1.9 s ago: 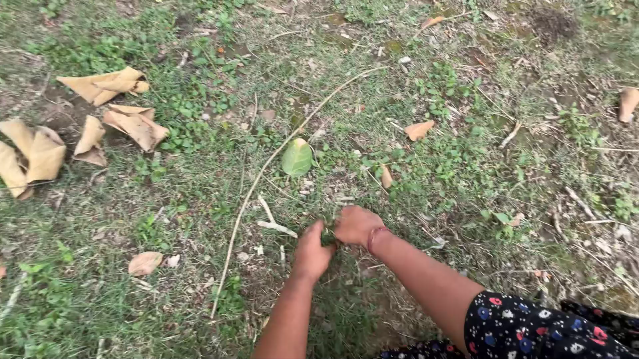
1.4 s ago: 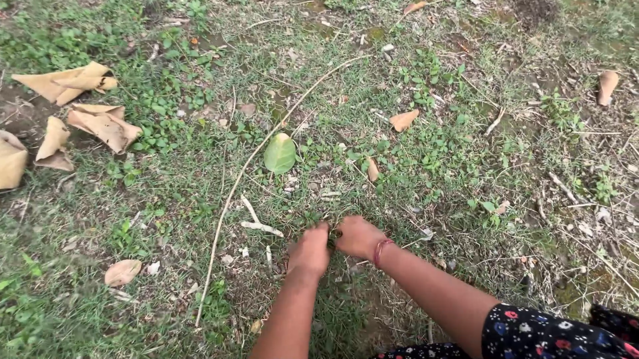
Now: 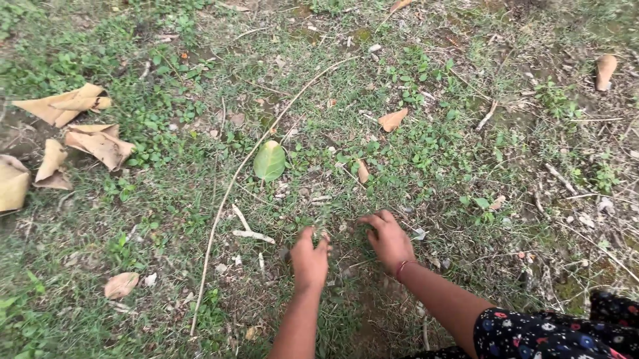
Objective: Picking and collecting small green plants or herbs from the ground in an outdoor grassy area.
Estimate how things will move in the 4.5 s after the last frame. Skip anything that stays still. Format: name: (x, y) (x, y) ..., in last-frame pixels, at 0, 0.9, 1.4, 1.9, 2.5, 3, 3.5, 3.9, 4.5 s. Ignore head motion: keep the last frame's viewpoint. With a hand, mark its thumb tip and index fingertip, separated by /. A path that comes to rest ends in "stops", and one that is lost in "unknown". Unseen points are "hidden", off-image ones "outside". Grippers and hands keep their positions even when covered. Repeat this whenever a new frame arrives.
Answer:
left hand: (323, 240)/(320, 229) (324, 246)/(317, 237) (326, 247)/(317, 234) (331, 239)/(315, 231) (320, 241)/(307, 234) (318, 243)/(306, 232) (317, 243)/(305, 235) (324, 243)/(313, 236) (328, 245)/(318, 236)
right hand: (369, 232)/(361, 221) (378, 229)/(361, 222) (366, 215)/(362, 213) (339, 240)/(333, 236) (372, 220)/(367, 217) (357, 236)/(357, 230) (368, 220)/(367, 220) (364, 218)/(369, 216) (369, 226)/(362, 221)

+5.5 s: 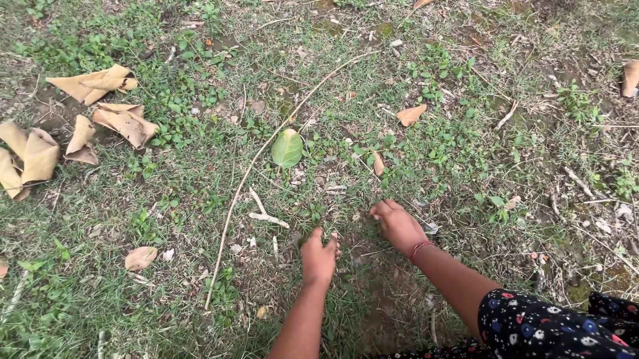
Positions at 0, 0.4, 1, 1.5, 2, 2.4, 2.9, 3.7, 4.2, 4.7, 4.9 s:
bunch of green grass sprigs: (326, 237) (325, 235) (318, 236) (324, 226) (337, 235) (346, 230) (323, 222) (325, 209) (328, 209) (320, 203) (320, 206)
left hand: (333, 239)/(324, 229) (332, 237)/(321, 227) (325, 238)/(314, 229) (322, 238)/(316, 222) (326, 247)/(337, 230) (340, 216)/(341, 227) (316, 229)/(323, 213) (324, 222)/(322, 208) (317, 221)/(320, 201) (317, 209)/(307, 191) (319, 214)/(310, 198)
right hand: (383, 220)/(375, 212) (371, 231)/(369, 225) (378, 215)/(372, 212) (351, 228)/(347, 226) (364, 250)/(352, 234) (355, 252)/(359, 250) (365, 245)/(362, 235) (344, 217)/(343, 213) (337, 220)/(337, 211) (337, 214)/(343, 214) (337, 221)/(340, 211)

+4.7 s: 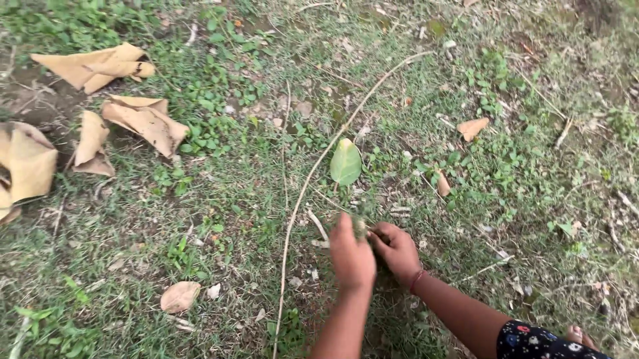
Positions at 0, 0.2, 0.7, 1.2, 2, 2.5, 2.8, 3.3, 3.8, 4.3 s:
bunch of green grass sprigs: (359, 227) (361, 232) (349, 225) (325, 218) (303, 236) (316, 241) (315, 245) (306, 247) (314, 249) (313, 257)
short pale forked stick: (323, 234) (323, 234) (323, 234) (323, 234) (340, 244) (397, 218) (408, 246) stops
left hand: (356, 235)/(343, 212) (360, 242)/(347, 221) (350, 233)/(339, 222) (326, 225)/(320, 210) (308, 243)/(299, 224) (321, 248)/(316, 233) (321, 250)/(309, 233) (313, 255)/(300, 239) (321, 254)/(305, 242) (319, 262)/(307, 249)
right hand: (369, 235)/(374, 233) (369, 242)/(371, 230) (363, 232)/(359, 242) (341, 239)/(339, 240) (340, 263)/(343, 244) (392, 243)/(392, 227) (354, 255)/(347, 243) (344, 256)/(334, 250) (344, 234)/(339, 235) (342, 234)/(344, 235)

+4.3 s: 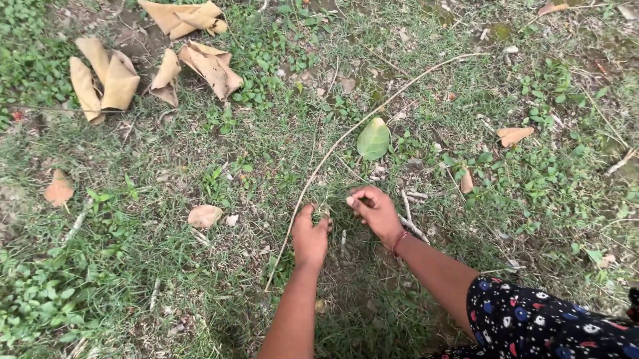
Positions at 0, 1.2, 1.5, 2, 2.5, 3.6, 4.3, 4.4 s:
bunch of green grass sprigs: (321, 212) (333, 218) (327, 223) (312, 228) (310, 233) (318, 228) (311, 227) (311, 228)
left hand: (324, 217)/(318, 205) (342, 219)/(327, 211) (335, 228)/(325, 217) (319, 229)/(307, 220) (318, 235)/(309, 226) (335, 226)/(312, 219) (316, 233)/(302, 221) (316, 233)/(304, 221)
right hand: (351, 199)/(352, 201) (351, 224)/(348, 217) (342, 226)/(342, 218) (352, 211)/(342, 201) (334, 213)/(331, 206) (338, 231)/(337, 226) (343, 227)/(338, 217) (337, 230)/(335, 219)

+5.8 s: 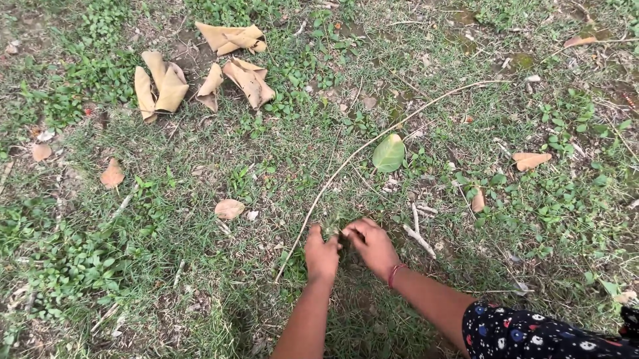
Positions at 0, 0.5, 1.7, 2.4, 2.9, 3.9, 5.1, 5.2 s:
left hand: (334, 236)/(328, 230) (331, 236)/(315, 224) (335, 240)/(322, 229) (325, 239)/(312, 229) (328, 242)/(313, 230) (328, 243)/(322, 232) stops
right hand: (350, 233)/(348, 231) (343, 231)/(339, 219) (347, 234)/(353, 234) (350, 233)/(349, 224) (342, 223)/(341, 215) (344, 226)/(344, 222) (350, 217)/(346, 209) (346, 218)/(342, 211)

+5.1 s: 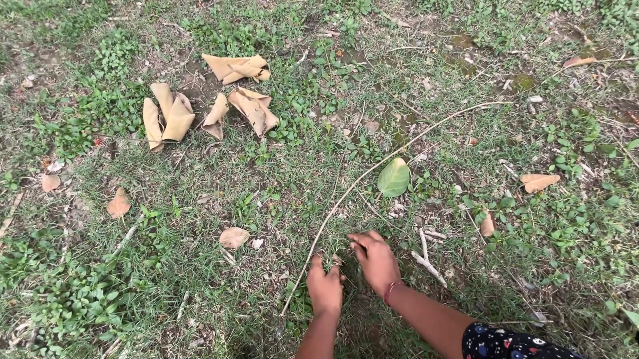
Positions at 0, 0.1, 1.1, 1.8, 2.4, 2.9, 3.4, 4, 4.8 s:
bunch of green grass sprigs: (329, 261) (330, 263) (318, 259) (327, 261) (335, 256) (333, 248) (329, 249) (323, 251) (319, 248)
left hand: (334, 267)/(326, 255) (336, 268)/(324, 255) (322, 264)/(302, 251) (331, 268)/(314, 254) (342, 259)/(325, 249) (339, 254)/(324, 239) (332, 253)/(321, 242) (327, 258)/(317, 241) (326, 251)/(315, 240)
right hand: (354, 245)/(349, 236) (349, 246)/(345, 238) (352, 256)/(345, 248) (344, 246)/(341, 240) (350, 259)/(346, 251) (358, 240)/(349, 242) (345, 244)/(346, 229) (342, 242)/(343, 236) (352, 233)/(347, 227)

